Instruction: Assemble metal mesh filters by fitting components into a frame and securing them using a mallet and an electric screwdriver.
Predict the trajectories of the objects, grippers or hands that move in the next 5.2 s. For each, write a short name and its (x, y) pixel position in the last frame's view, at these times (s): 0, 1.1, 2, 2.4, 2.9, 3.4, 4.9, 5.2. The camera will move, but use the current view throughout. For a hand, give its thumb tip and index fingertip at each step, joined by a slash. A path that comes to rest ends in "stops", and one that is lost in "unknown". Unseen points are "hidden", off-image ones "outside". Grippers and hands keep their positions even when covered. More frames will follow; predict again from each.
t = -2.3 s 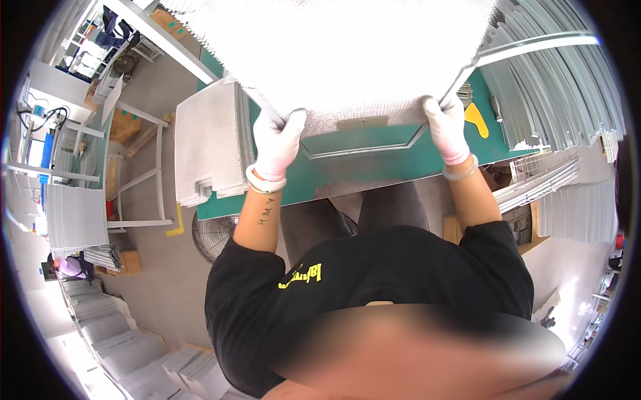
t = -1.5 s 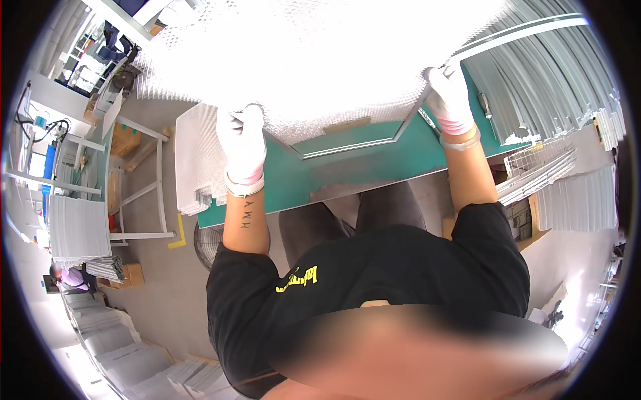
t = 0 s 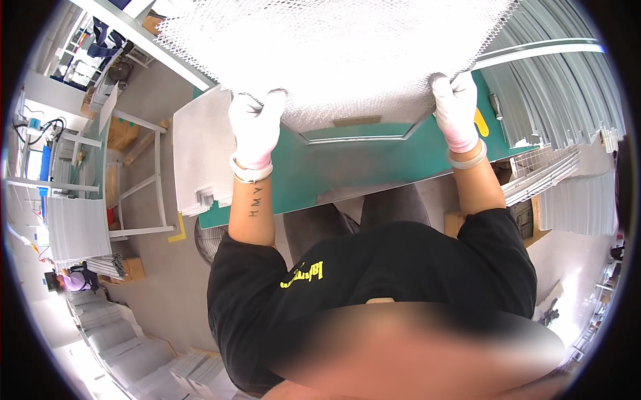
metal mesh filter with aluminium frame: (351, 62) (345, 70) (346, 98) (352, 107) (368, 122) (387, 141) (380, 219) (381, 221)
left hand: (279, 92)/(269, 112) (281, 113)/(269, 97) (294, 130)/(286, 114) (303, 132)/(298, 112) (315, 141)/(296, 140) (244, 167)/(225, 153) (320, 191)/(331, 165) (308, 178)/(323, 163)
right hand: (426, 73)/(439, 87) (443, 69)/(442, 54) (420, 98)/(420, 78) (425, 98)/(421, 91) (448, 89)/(451, 84) (464, 121)/(464, 118) (458, 236)/(463, 225) (463, 246)/(463, 233)

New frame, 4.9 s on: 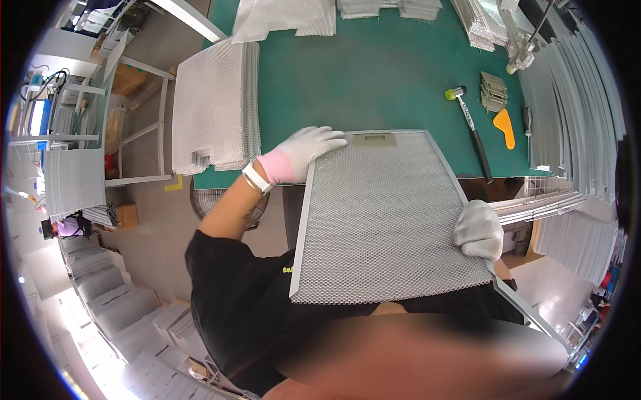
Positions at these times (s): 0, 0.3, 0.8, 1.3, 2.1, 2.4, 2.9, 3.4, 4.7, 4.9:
metal mesh filter with aluminium frame: (386, 215) (386, 217) (388, 222) (386, 220) (409, 123) (404, 123) (390, 109) (378, 118) (389, 89) (361, 82)
left hand: (327, 168)/(344, 142) (316, 151)/(335, 138) (400, 160)/(413, 139) (383, 149)/(394, 138) (291, 154)/(287, 133) (310, 145)/(302, 124) (295, 101)/(297, 92) (316, 87)/(269, 54) (270, 52)/(254, 32) (246, 28)/(236, 1)
right hand: (463, 257)/(470, 245) (464, 266)/(467, 253) (456, 265)/(461, 253) (452, 263)/(456, 254) (495, 138)/(490, 116) (491, 120)/(490, 101) (508, 92)/(506, 55) (442, 91)/(410, 53) (553, 93)/(557, 72) (476, 154)/(483, 135)

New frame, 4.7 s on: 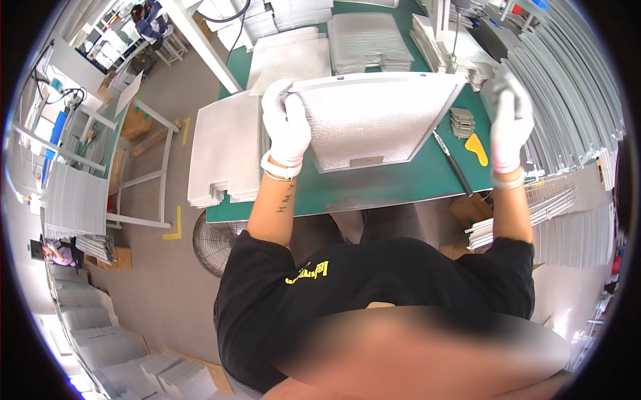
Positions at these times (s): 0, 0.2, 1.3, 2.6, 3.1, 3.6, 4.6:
metal mesh filter with aluminium frame: (373, 120) (353, 114) (333, 120) (328, 123) (324, 125) (330, 115) (323, 114)
mallet with yellow tip and black handle: (449, 157) (443, 152) (452, 162) (471, 127) (438, 156) stops
orange and black electric screwdriver with screw feeder: (457, 15) (457, 15) (457, 15) (457, 15) (440, 44) (439, 41) (436, 36)
left hand: (289, 96)/(279, 80) (278, 74)/(272, 55) (409, 113)/(407, 107) (421, 121)/(415, 106) (423, 128)/(410, 131) (425, 108)/(414, 107) (425, 115)/(421, 112)
right hand: (492, 93)/(491, 76) (454, 177)/(457, 159) (417, 182)/(421, 167) (489, 171)/(482, 136) (463, 47)/(478, 21) unknown

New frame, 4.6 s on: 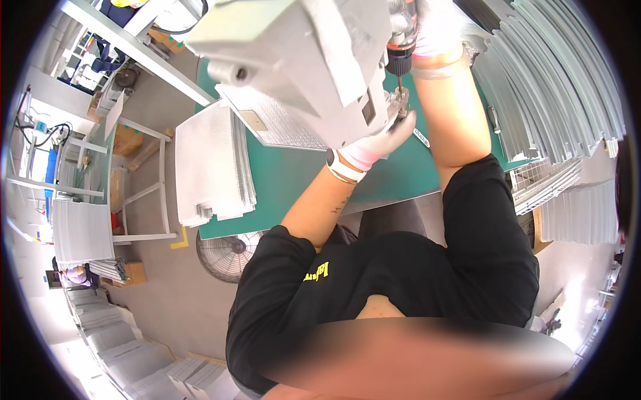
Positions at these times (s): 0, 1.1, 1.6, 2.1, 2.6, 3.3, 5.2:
metal mesh filter with aluminium frame: (290, 125) (303, 156) (336, 191) (392, 229) (396, 232) (397, 227) (356, 172)
orange and black electric screwdriver with screw feeder: (391, 35) (452, 49) (477, 54) (440, 87) (435, 134) (440, 132) hidden
left hand: (409, 110)/(404, 107) (388, 186)/(375, 188) (299, 188)/(283, 167) (381, 210)/(370, 205) (386, 215)/(384, 197) (387, 212)/(386, 193) (347, 114)/(335, 110)

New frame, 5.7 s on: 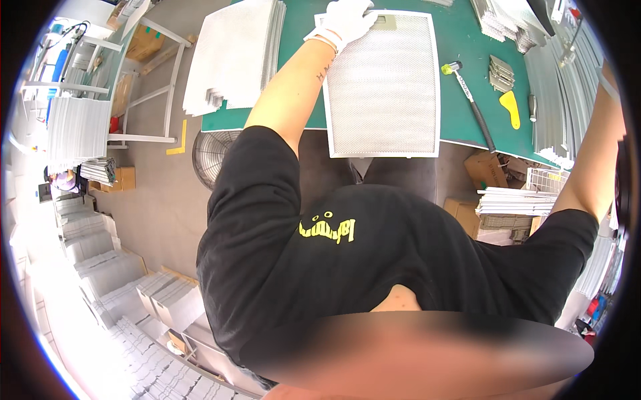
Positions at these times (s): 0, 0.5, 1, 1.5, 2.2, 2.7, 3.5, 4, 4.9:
metal mesh filter with aluminium frame: (382, 85) (380, 92) (374, 68) (385, 36) (391, 27) (374, 20) (367, 22) (362, 24) (404, 76)
mallet with yellow tip and black handle: (471, 102) (471, 102) (475, 94) (503, 106) (466, 92) (486, 99) (550, 74) (514, 100) hidden
left hand: (376, 13)/(369, 9) (321, 156)/(355, 132) (399, 94)/(399, 84) (459, 63)/(458, 48) (457, 44)/(456, 35) (461, 50)/(466, 29) (474, 51)/outside (469, 53)/(468, 10) (220, 47)/(289, 13)

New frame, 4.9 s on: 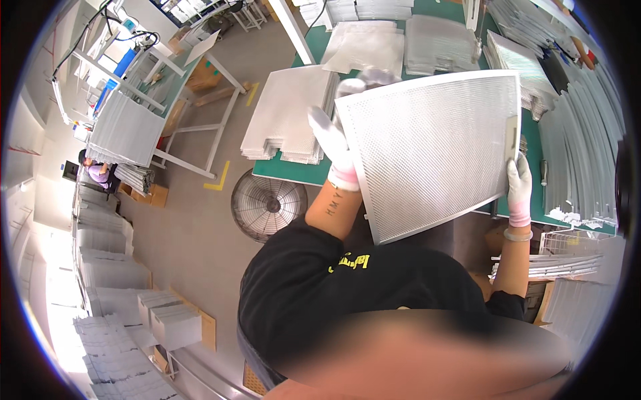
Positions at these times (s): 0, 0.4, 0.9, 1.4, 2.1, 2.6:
metal mesh filter with aluminium frame: (433, 150) (454, 160) (436, 158) (456, 158) (463, 165) (615, 189)
left hand: (304, 106)/(359, 93) (361, 139)/(380, 97) (349, 86)/(373, 82) (373, 95)/(395, 99) (386, 112)/(397, 113) (311, 136)/(292, 120)
right hand: (507, 161)/(507, 149) (524, 182)/(526, 171) (524, 193)/(519, 180) (547, 198)/(537, 170) (557, 207)/(543, 183) unknown

